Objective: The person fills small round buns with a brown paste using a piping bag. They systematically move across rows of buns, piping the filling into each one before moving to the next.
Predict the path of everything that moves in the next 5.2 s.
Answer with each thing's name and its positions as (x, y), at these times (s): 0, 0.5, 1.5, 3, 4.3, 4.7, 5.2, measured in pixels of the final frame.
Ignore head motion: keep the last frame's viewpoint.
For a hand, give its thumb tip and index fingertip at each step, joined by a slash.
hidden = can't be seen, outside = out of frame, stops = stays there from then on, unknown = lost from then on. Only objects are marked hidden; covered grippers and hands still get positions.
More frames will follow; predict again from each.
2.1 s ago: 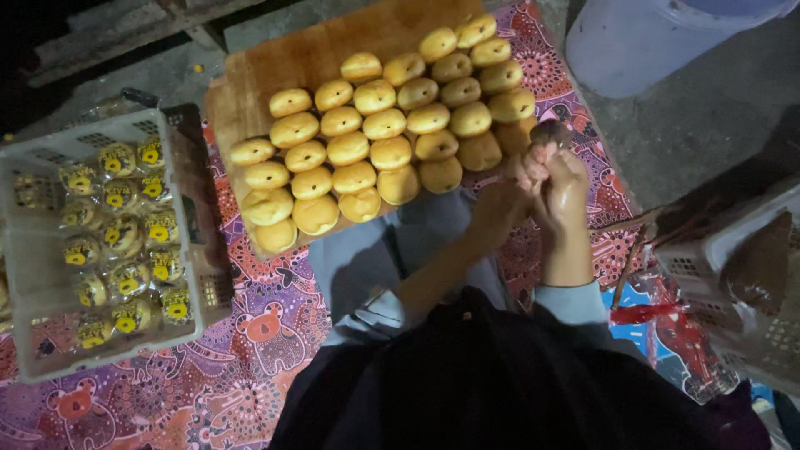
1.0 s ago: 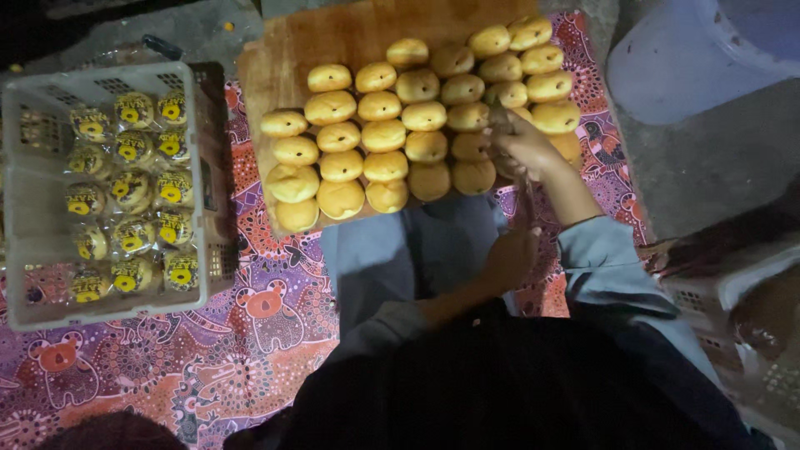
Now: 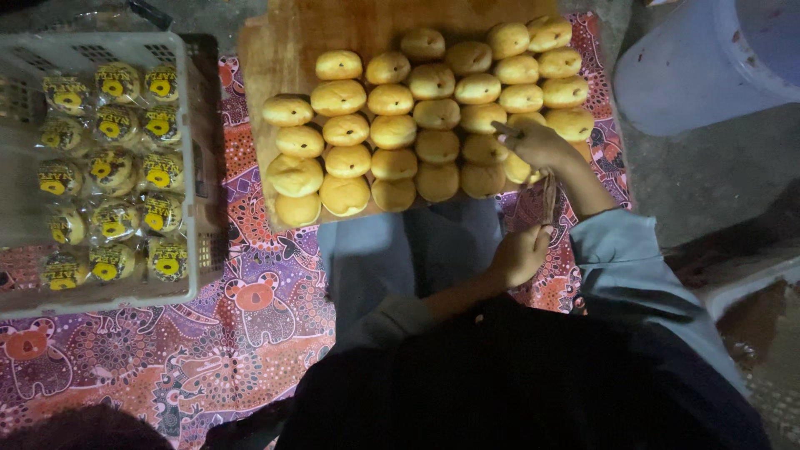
nearly empty piping bag: (540, 169) (543, 167) (560, 160) (534, 131) (503, 99) (525, 129) (531, 157)
left hand: (547, 232)/(549, 227) (545, 217)/(543, 223) (546, 192)/(550, 191) (484, 239)/(491, 234) (391, 225)/(410, 222) (456, 222)/(465, 215) (500, 193)/(502, 204)
right hand: (499, 138)/(499, 132) (489, 134)/(506, 129) (580, 177)/(556, 163) (513, 109)/(506, 111) (490, 95)/(500, 92) (538, 99)/(515, 116) (533, 175)/(518, 175)

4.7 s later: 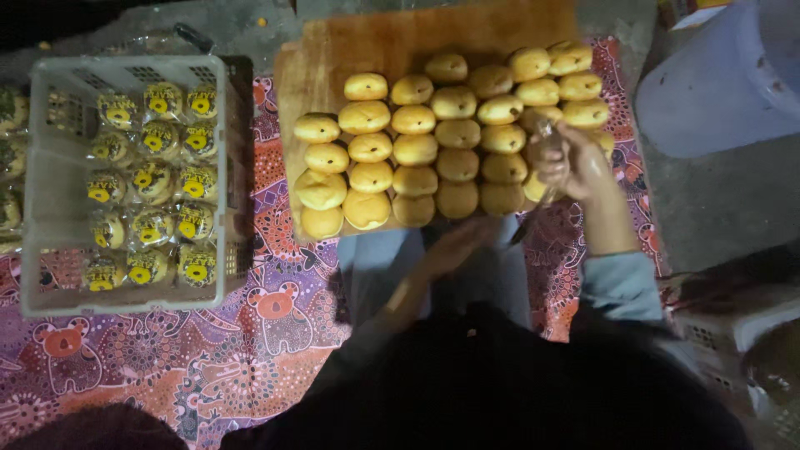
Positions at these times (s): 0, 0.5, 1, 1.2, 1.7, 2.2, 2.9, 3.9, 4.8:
nearly empty piping bag: (548, 150) (545, 173) (556, 136) (558, 135) (537, 101) (523, 75) (511, 88) (511, 98) (514, 103)
left hand: (476, 239)/(485, 232) (521, 212)/(522, 223) (540, 226)/(534, 226) (541, 225)/(542, 200) (505, 245)/(511, 231) (409, 244)/(428, 239) (415, 244)/(432, 240) stops
right hand: (562, 122)/(538, 137) (556, 196)/(540, 195) (567, 151)/(559, 161) (567, 135)/(560, 145) (531, 102)/(526, 97) (505, 84)/(516, 76) (507, 93)/(510, 88) (497, 94)/(501, 88) (498, 85)/(506, 85)

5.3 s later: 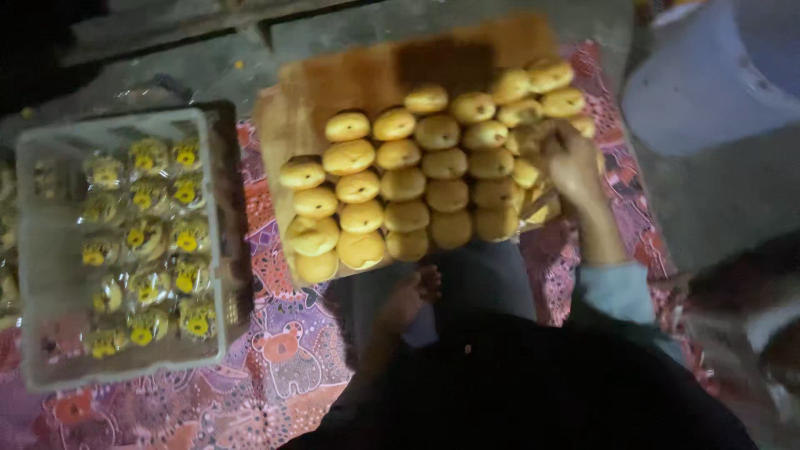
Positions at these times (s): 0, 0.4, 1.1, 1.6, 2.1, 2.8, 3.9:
nearly empty piping bag: (540, 148) (676, 322) stops
full piping bag of brown paste: hidden outside outside outside (674, 376) (480, 350) (492, 356)
left hand: (413, 275)/(431, 269) (414, 283)/(434, 277) (434, 270)/(440, 264) (443, 265)/(450, 262) (529, 313)/(538, 315) (471, 349)/(475, 347) (487, 362)/(491, 331)
right hand: (552, 143)/(545, 130) (688, 386)/(693, 373) outside (791, 333)/outside (664, 356)/(693, 319) (610, 366)/(632, 359) (624, 340)/(635, 330)

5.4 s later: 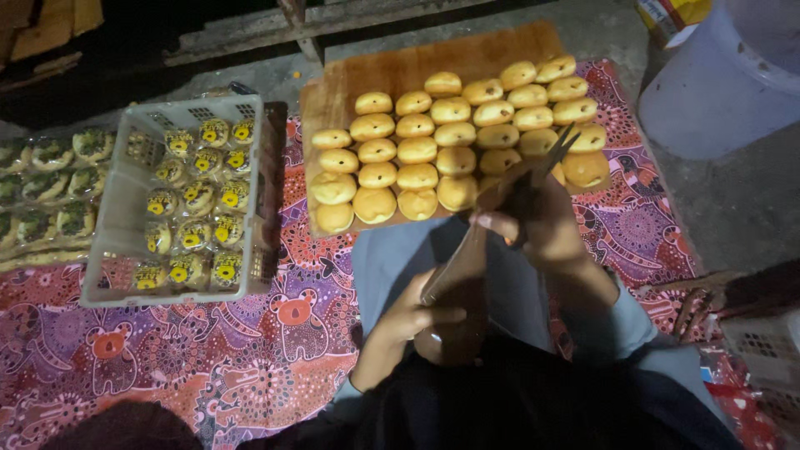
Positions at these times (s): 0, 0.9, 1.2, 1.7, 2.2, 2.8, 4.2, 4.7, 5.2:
full piping bag of brown paste: (458, 294) (444, 309) (447, 316) (452, 316) (451, 319) (454, 319) (454, 324) (455, 322) (462, 323)
black-handled scissors: (535, 185) (538, 259) (539, 262) (541, 262) (540, 264) (543, 268) (543, 270) (556, 257) (603, 269)
left hand: (461, 320)/(470, 268) (435, 335)/(450, 292) (439, 346)/(468, 304) (442, 348)/(471, 307) (441, 348)/(471, 309) (445, 349)/(473, 312) (441, 352)/(477, 315) (440, 353)/(475, 313) (434, 354)/(464, 307)
right hand: (486, 220)/(502, 183) (546, 314)/(532, 270) (557, 306)/(561, 276) (570, 287)/(559, 271) (575, 276)/(560, 271) (577, 295)/(557, 287) (588, 294)/(568, 287) (580, 305)/(571, 285) (583, 274)/(594, 281)

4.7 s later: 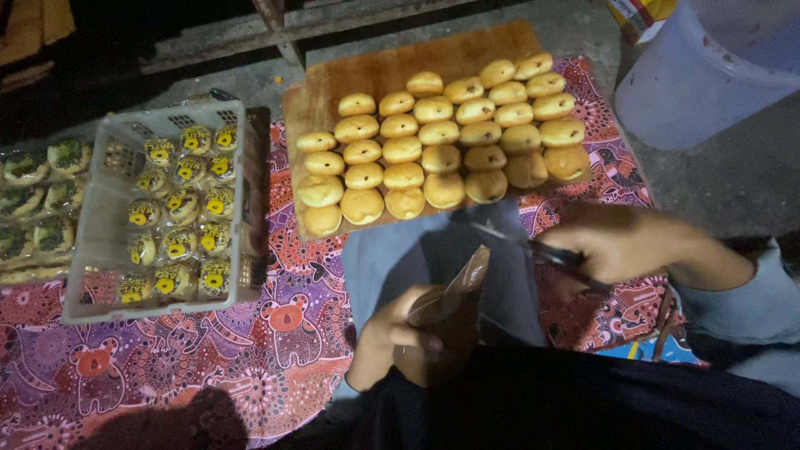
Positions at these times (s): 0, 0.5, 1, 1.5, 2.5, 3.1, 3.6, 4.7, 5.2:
full piping bag of brown paste: (446, 320) (453, 320) (454, 327) (459, 293) (422, 288) (413, 282) (428, 276) (440, 248) (441, 241)
black-handled scissors: (540, 250) (586, 261) hidden hidden (564, 288) (564, 288) (564, 288) (564, 288) hidden
left hand: (432, 351)/(465, 310) (427, 352)/(454, 304) (430, 353)/(453, 307) (435, 283)/(449, 279) (400, 283)/(419, 279) (390, 271)/(417, 271) (428, 281)/(433, 274) (433, 248)/(449, 246) (425, 235)/(442, 238)
right hand: (566, 295)/(556, 276) (568, 266)/(579, 272) (501, 257)/(487, 256) (456, 249)/(449, 241) (405, 234)/(407, 244) (406, 218)/(406, 230) (413, 242)/(415, 233) (409, 199)/(422, 204) (410, 190)/(418, 198)

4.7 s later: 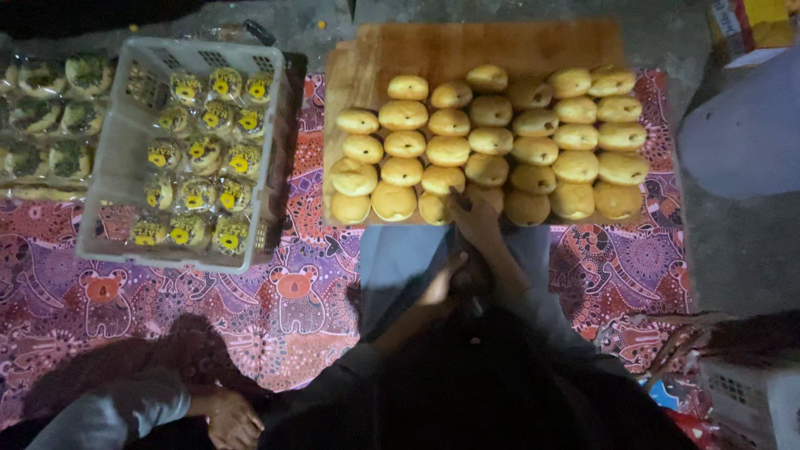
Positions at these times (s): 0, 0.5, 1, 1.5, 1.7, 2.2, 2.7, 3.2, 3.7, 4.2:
full piping bag of brown paste: (469, 256) (471, 247) (473, 253) (483, 258) (490, 246) (488, 227) (488, 217) (498, 207) (506, 192) (498, 188)
left hand: (462, 256)/(478, 254) (455, 239)/(472, 242) (468, 247)/(474, 238) (481, 261)/(489, 257) (482, 245)/(499, 237) (475, 222)/(495, 218) (466, 213)/(489, 209) (505, 250)/(497, 216) (498, 194)/(508, 187) (482, 186)/(494, 176)
right hand: (448, 199)/(459, 205) (450, 186)/(455, 194) (448, 200)/(455, 203) (466, 213)/(472, 194) (465, 195)/(468, 188) (459, 176)/(474, 175) (458, 162)/(468, 169) (471, 168)/(470, 157) (467, 147)/(469, 145) (462, 136)/(472, 140)

